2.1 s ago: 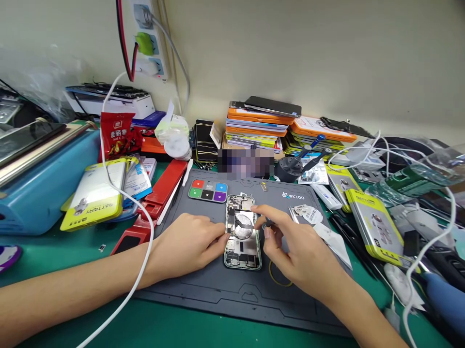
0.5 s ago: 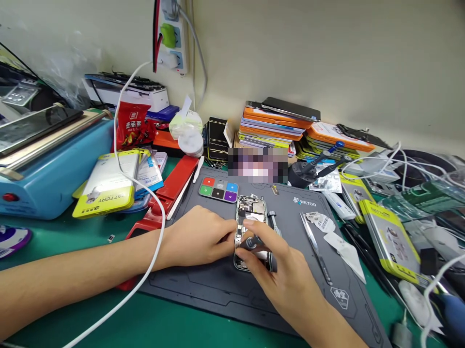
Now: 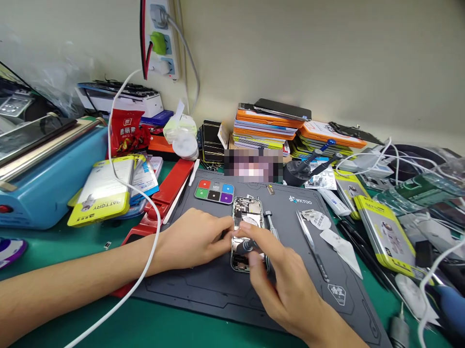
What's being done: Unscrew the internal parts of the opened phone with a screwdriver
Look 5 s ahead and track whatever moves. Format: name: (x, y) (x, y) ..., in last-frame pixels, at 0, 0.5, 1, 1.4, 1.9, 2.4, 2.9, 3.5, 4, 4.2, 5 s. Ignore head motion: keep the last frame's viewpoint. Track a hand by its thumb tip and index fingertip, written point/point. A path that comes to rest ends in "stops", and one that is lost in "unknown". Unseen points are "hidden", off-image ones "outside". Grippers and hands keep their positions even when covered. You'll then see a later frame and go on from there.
dark gray precision screwdriver: (246, 246) (255, 239) (273, 232) (264, 233) (262, 234) (250, 249) (252, 248) (253, 245) (254, 243) (254, 244) (251, 247)
left hand: (231, 235)/(220, 237) (233, 244)/(235, 243) (238, 241)/(234, 242) (237, 229)/(227, 234) (236, 234)/(215, 241) (236, 234)/(218, 241) (237, 234)/(222, 241) (236, 235)/(226, 240) (237, 236)/(222, 240) stops
right hand: (256, 258)/(244, 227) (251, 253)/(255, 216) (266, 241)/(280, 204) (260, 243)/(268, 206) (257, 247)/(262, 211) (253, 261)/(243, 236) (263, 262)/(249, 232) (260, 256)/(250, 230) (256, 255)/(254, 221) (261, 257)/(255, 223) (252, 257)/(247, 231)

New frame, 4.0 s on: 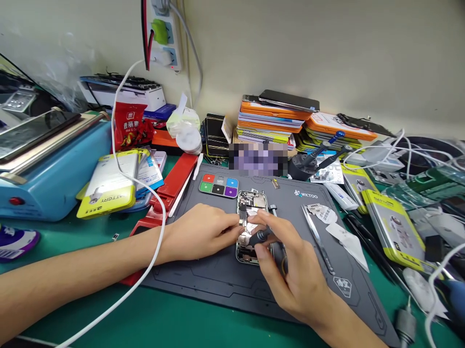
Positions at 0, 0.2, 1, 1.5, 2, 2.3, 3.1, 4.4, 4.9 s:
dark gray precision screwdriver: (260, 236) (260, 236) (258, 239) (259, 238) (277, 230) (277, 224) (274, 226) (273, 230) (266, 232)
left hand: (242, 229)/(228, 233) (242, 229)/(227, 233) (241, 228)/(225, 234) (242, 228)/(227, 234) (242, 229)/(225, 234) (242, 226)/(225, 231) (243, 237)/(240, 234) (237, 245)/(242, 243) (238, 245)/(242, 244)
right hand: (263, 248)/(261, 214) (267, 249)/(262, 215) (258, 250)/(254, 223) (257, 249)/(256, 220) (269, 242)/(279, 207) (271, 234)/(287, 197) (271, 237)/(281, 200) (266, 244)/(280, 212) (261, 244)/(272, 212)

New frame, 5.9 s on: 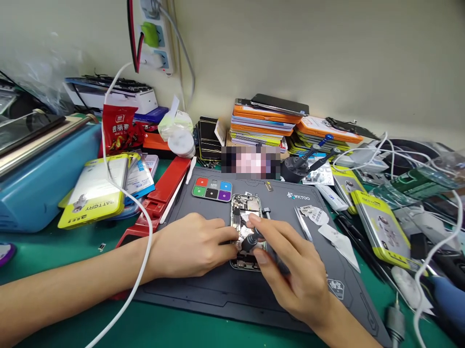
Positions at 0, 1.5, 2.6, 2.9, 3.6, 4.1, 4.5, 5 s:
dark gray precision screwdriver: (251, 240) (248, 247) (249, 243) (249, 241) (278, 218) (279, 215) (276, 212) (274, 213)
left hand: (229, 252)/(226, 252) (231, 254)/(223, 253) (227, 217)/(232, 221) (233, 221)/(220, 231) (240, 232)/(243, 234) (238, 227)/(241, 230) stops
right hand: (262, 250)/(253, 221) (258, 255)/(246, 229) (258, 251)/(249, 223) (249, 252)/(249, 222) (285, 223)/(296, 188) (285, 220)/(295, 190) (282, 217)/(287, 192) (280, 217)/(286, 192)

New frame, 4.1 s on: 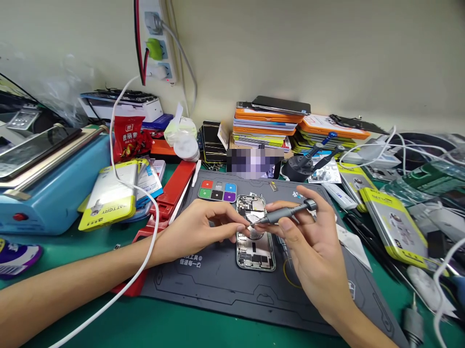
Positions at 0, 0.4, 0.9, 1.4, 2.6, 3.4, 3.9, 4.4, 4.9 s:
dark gray precision screwdriver: (283, 214) (280, 211) (279, 212) (276, 213) (262, 233) (250, 241) stops
left hand: (244, 226)/(246, 229) (244, 225)/(248, 225) (244, 226)/(248, 227) (246, 228)/(249, 227) (232, 218)/(228, 223) (234, 222)/(225, 227) stops
right hand: (289, 219)/(298, 189) (286, 216)/(291, 191) (284, 215)/(290, 191) (283, 214)/(287, 190) (261, 245)/(266, 211) (256, 250)/(251, 220) (259, 253)/(247, 226) (263, 250)/(248, 222) (263, 254)/(247, 227)

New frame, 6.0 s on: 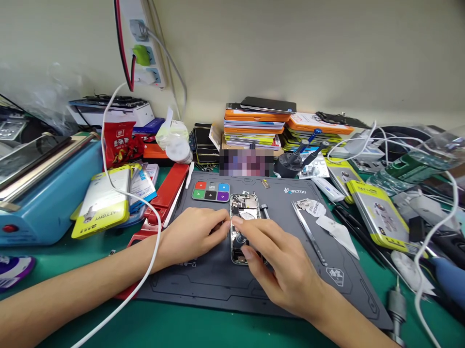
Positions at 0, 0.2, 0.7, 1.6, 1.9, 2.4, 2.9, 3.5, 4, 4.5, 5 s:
dark gray precision screwdriver: (240, 240) (240, 239) (239, 238) (242, 239) (244, 239) (242, 238) (243, 237) (252, 235) (255, 236) (251, 234) (248, 237)
right hand: (252, 251)/(236, 223) (249, 251)/(236, 223) (244, 249)/(237, 219) (246, 251)/(233, 225) (246, 251)/(235, 222) (242, 249)/(235, 219) (248, 247)/(241, 218) (255, 248)/(256, 215) (258, 252)/(259, 214) (255, 252)/(252, 213) (254, 255)/(250, 216)

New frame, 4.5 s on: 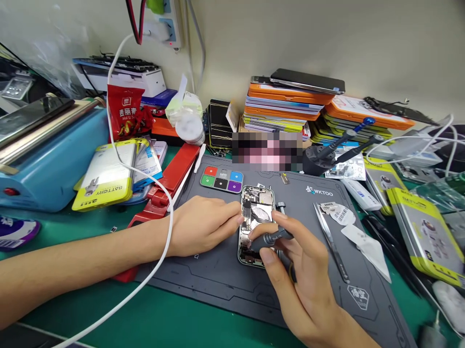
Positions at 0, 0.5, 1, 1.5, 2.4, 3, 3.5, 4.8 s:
dark gray precision screwdriver: (269, 239) (264, 241) (258, 248) (249, 256) (249, 259) (251, 258) (249, 256) (250, 250)
right hand: (269, 258)/(275, 216) (267, 261)/(272, 219) (265, 267)/(262, 229) (257, 265)/(244, 243) (267, 273)/(244, 251) (259, 272)/(246, 243) (246, 280)/(235, 237) (254, 257)/(247, 221)

